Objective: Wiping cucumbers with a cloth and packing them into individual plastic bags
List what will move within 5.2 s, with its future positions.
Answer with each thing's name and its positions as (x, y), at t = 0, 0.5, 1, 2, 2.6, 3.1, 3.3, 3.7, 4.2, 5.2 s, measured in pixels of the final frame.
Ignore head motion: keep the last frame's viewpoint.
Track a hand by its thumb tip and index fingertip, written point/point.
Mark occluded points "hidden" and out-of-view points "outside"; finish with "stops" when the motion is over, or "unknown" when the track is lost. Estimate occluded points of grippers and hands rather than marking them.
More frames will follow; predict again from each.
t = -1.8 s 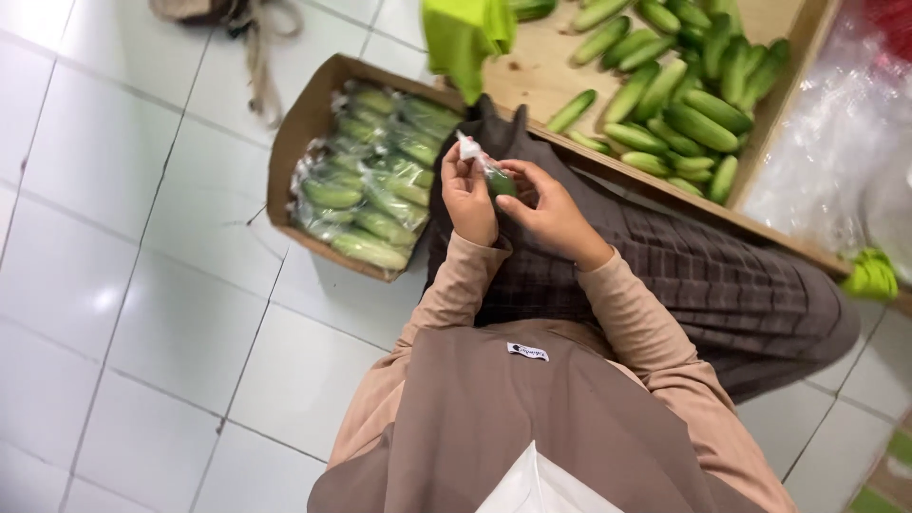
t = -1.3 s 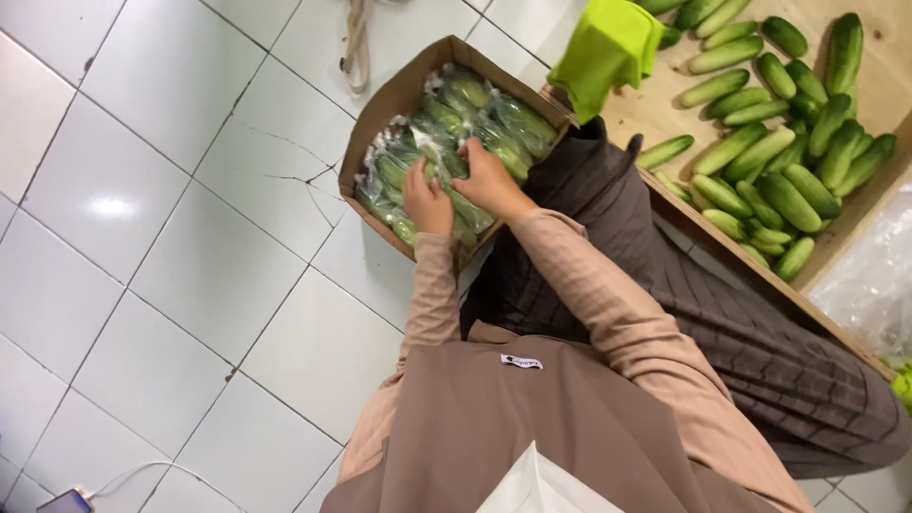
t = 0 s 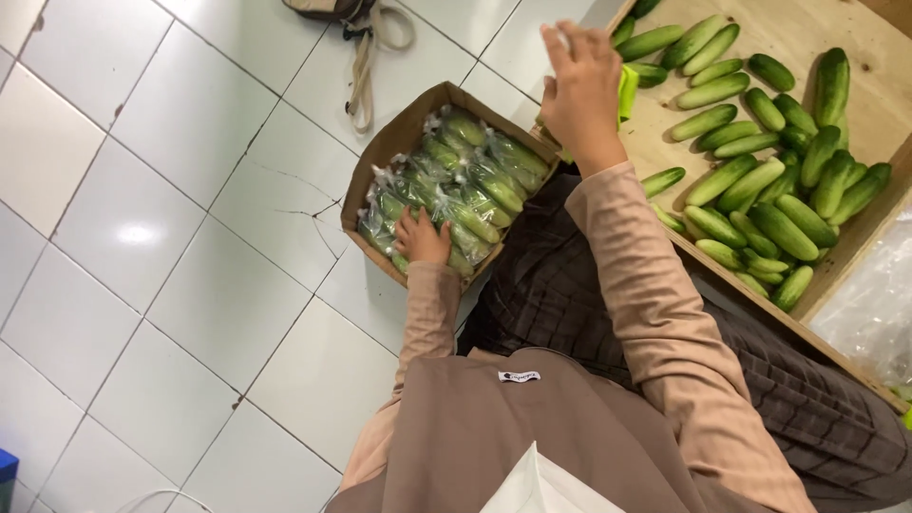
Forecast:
lime green cloth: (624, 93) (615, 100) (697, 319) (696, 324) (736, 331) (805, 299) (803, 298) (831, 287) (762, 289) (801, 295)
large pale-tipped cucumber: (784, 232) (784, 232) (784, 232) (784, 232) (832, 259) (802, 269) (801, 285) (784, 314) (769, 302) (762, 283)
left hand: (446, 221)/(422, 209) (495, 208)/(488, 191) (708, 295)/(710, 294) (744, 231)/(765, 203) (779, 250)/(756, 237) (716, 306)/(739, 259) (706, 305)/(726, 270) (710, 325)/(729, 291) (701, 298)/(718, 294) (690, 277)/(697, 294)
right hand: (553, 77)/(547, 27) (651, 98)/(656, 107) (737, 292)/(740, 309) (745, 333)/(759, 330) (793, 351)/(793, 368) (740, 311)/(750, 292) (742, 303)/(761, 288) (816, 289)/outside (858, 309)/(824, 282) (769, 310)/(813, 283)

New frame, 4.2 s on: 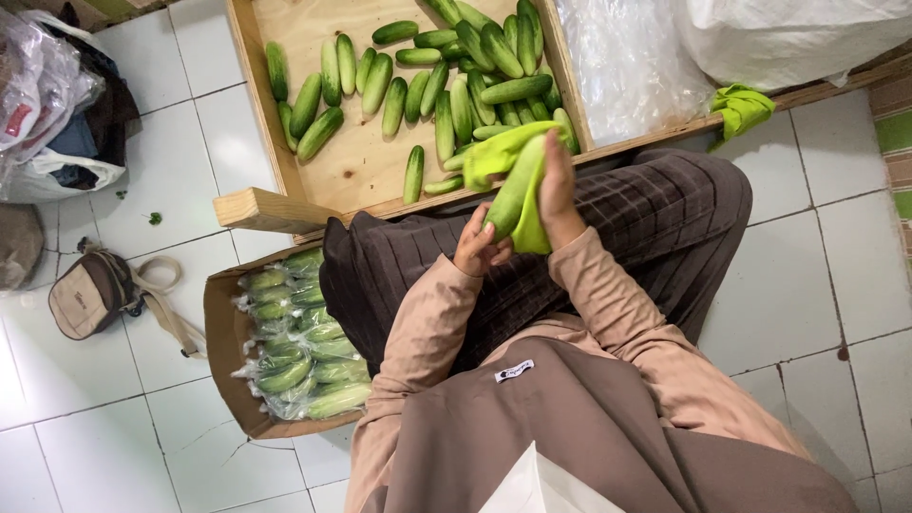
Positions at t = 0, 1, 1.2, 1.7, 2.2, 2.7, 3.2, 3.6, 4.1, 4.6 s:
lime green cloth: (519, 174) (521, 165) (514, 130) (518, 187) (459, 213) (474, 172) (499, 205) (481, 191) (495, 187) (473, 185)
large pale-tipped cucumber: (516, 188) (490, 187) (501, 187) (506, 199) (440, 195) (470, 182) (487, 197) (479, 191) (468, 182) (479, 174)
left hand: (491, 224)/(503, 206) (473, 217)/(497, 217) (482, 217)/(501, 216) (502, 220)/(500, 208) (431, 191)/(460, 177) (467, 198)/(475, 168) (479, 203)/(493, 188) (467, 190)/(491, 207) (488, 201)/(452, 187) (501, 211)/(467, 183)
right hand: (558, 135)/(531, 136) (501, 206)/(502, 162) (504, 178)/(531, 123) (508, 150)/(529, 146) (475, 233)/(460, 231) (466, 190)/(482, 142) (511, 131)/(505, 161) (461, 189)/(477, 163) (496, 181)/(483, 209) (458, 194)/(483, 150)

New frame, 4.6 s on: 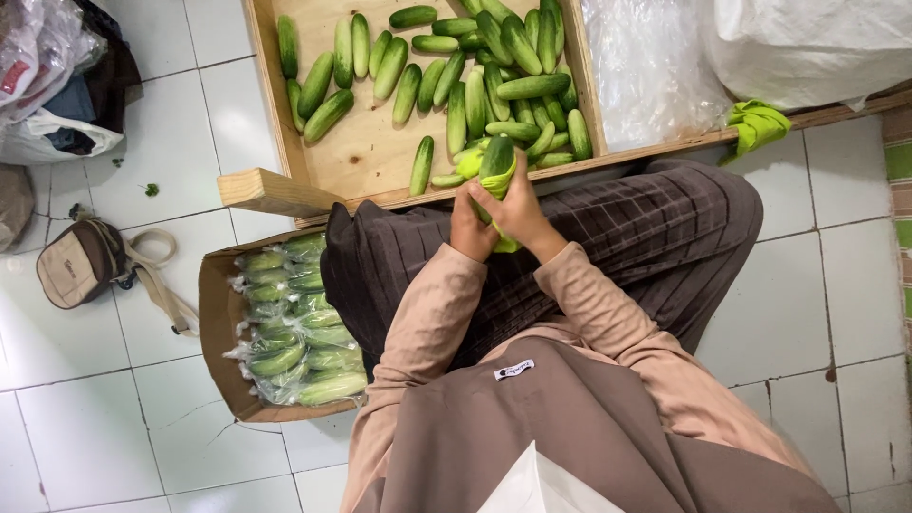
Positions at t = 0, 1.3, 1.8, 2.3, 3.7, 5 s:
lime green cloth: (487, 182) (488, 253) (480, 259) (447, 227) (257, 200) (257, 200)
large pale-tipped cucumber: (493, 171) (464, 193) (438, 208) (375, 249) (306, 260) (560, 209)
left hand: (512, 210)/(480, 179) (451, 180)/(475, 164) (403, 190)/(429, 181) (332, 246)/(341, 229) (328, 234)/(315, 241) (622, 105)/(619, 61)
right hand: (471, 190)/(500, 147) (472, 200)/(463, 205) (463, 215)/(474, 246) (444, 183)/(444, 205) (396, 204)/(389, 210) (572, 162)/(554, 173)

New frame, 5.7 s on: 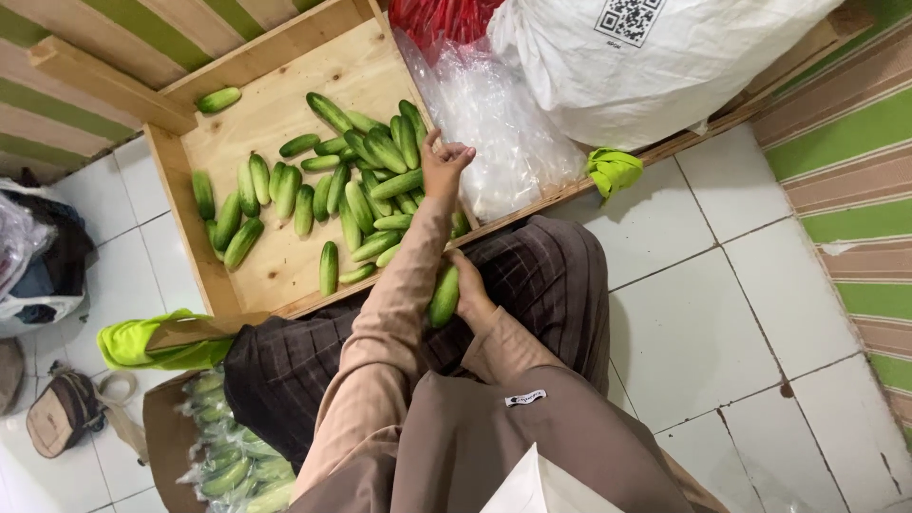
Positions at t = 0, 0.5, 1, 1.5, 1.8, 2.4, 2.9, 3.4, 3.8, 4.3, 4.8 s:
large pale-tipped cucumber: (445, 294) (450, 286) (421, 328) (381, 331) (388, 342) (363, 315) (340, 321) (327, 325) (340, 313) (326, 352) (331, 354)
small clear plastic bag: (459, 154) (364, 235) (375, 292) (364, 304) (359, 311) (389, 316) (371, 329) (360, 338) (357, 332) (329, 350) (328, 346)
left hand: (474, 149)/(438, 130) (377, 251)/(364, 250) (380, 305)/(369, 306) (360, 313)/(344, 311) (353, 317)/(343, 313) (407, 319)/(397, 298) (382, 325)/(376, 293) (372, 320)/(352, 295) (362, 317)/(348, 298) (302, 337)/(337, 304) (310, 344)/(330, 289)
right hand: (442, 248)/(445, 253) (462, 252)/(439, 256) (417, 311)/(397, 266) (387, 354)/(355, 312) (404, 360)/(375, 328) (376, 327)/(377, 305) (348, 323)/(351, 298) (270, 343)/(296, 313) (268, 326)/(291, 292) (315, 337)/(317, 348) (308, 340)/(304, 342)

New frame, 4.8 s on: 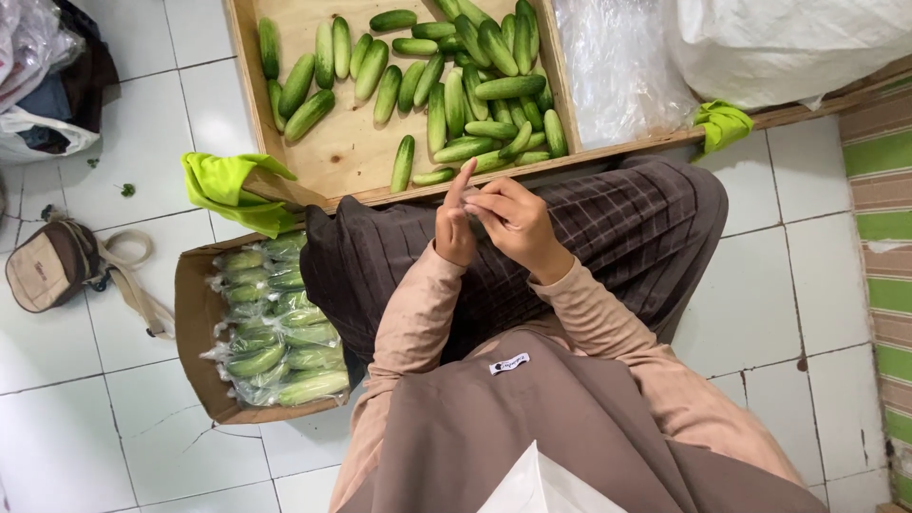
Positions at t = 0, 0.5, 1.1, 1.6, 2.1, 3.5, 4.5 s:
large pale-tipped cucumber: (476, 225) (477, 233) hidden hidden hidden (628, 239) (548, 194)
small clear plastic bag: (475, 217) (476, 226) (496, 234) (529, 201) (556, 227) (624, 235) (548, 190)
left hand: (451, 212)/(471, 162) (436, 223)/(471, 170) (501, 219)/(516, 178) (521, 202)/(520, 188) (556, 235)/(547, 229) (600, 179)/(595, 189) (556, 190)/(549, 203)
right hand: (468, 201)/(465, 201) (499, 194)/(503, 167) (485, 211)/(488, 215) (515, 215)/(520, 176) (576, 228)/(572, 221) (560, 198)/(568, 210) (553, 204)/(553, 214)

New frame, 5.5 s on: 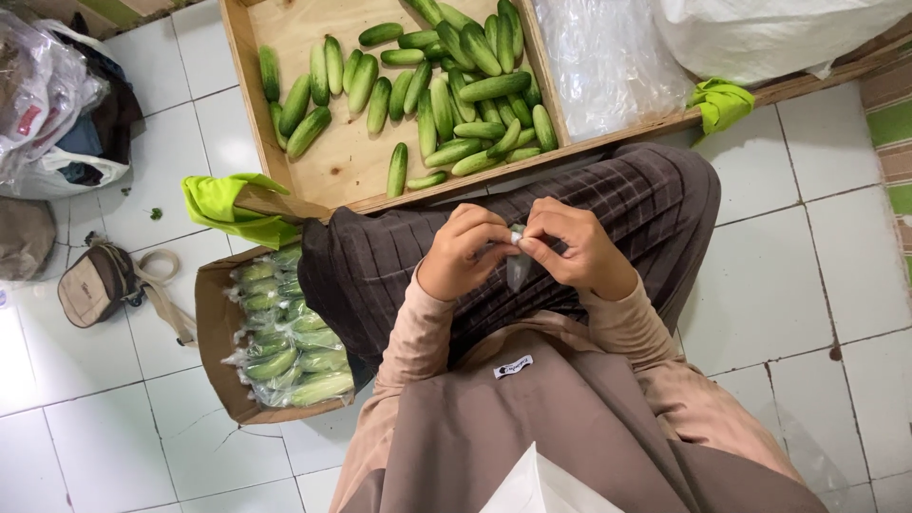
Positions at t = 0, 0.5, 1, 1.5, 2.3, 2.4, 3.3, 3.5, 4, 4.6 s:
large pale-tipped cucumber: (517, 266) (515, 273) (520, 253) (491, 249) (477, 269) (480, 271) (335, 287) (290, 338) (319, 366) (317, 364)
small clear plastic bag: (517, 262) (514, 271) (519, 252) (490, 248) (477, 265) (480, 266) (330, 285) (285, 338) (315, 367) (313, 365)
left hand: (518, 244)/(512, 240) (508, 249)/(503, 245) (505, 229)/(498, 225) (480, 224)/(474, 217) (488, 234)/(484, 232) (487, 231)/(484, 233) (273, 268)/(262, 260) (228, 341)/(217, 339) (293, 368)/(288, 367) (275, 386)/(271, 377)
right hand: (519, 238)/(526, 252) (503, 241)/(510, 239) (498, 219)/(500, 218) (473, 210)/(480, 215) (479, 237)/(482, 233) (479, 239)/(483, 235) (389, 315)/(366, 280) (342, 346)/(311, 320) (345, 362)/(322, 355) (333, 370)/(316, 353)

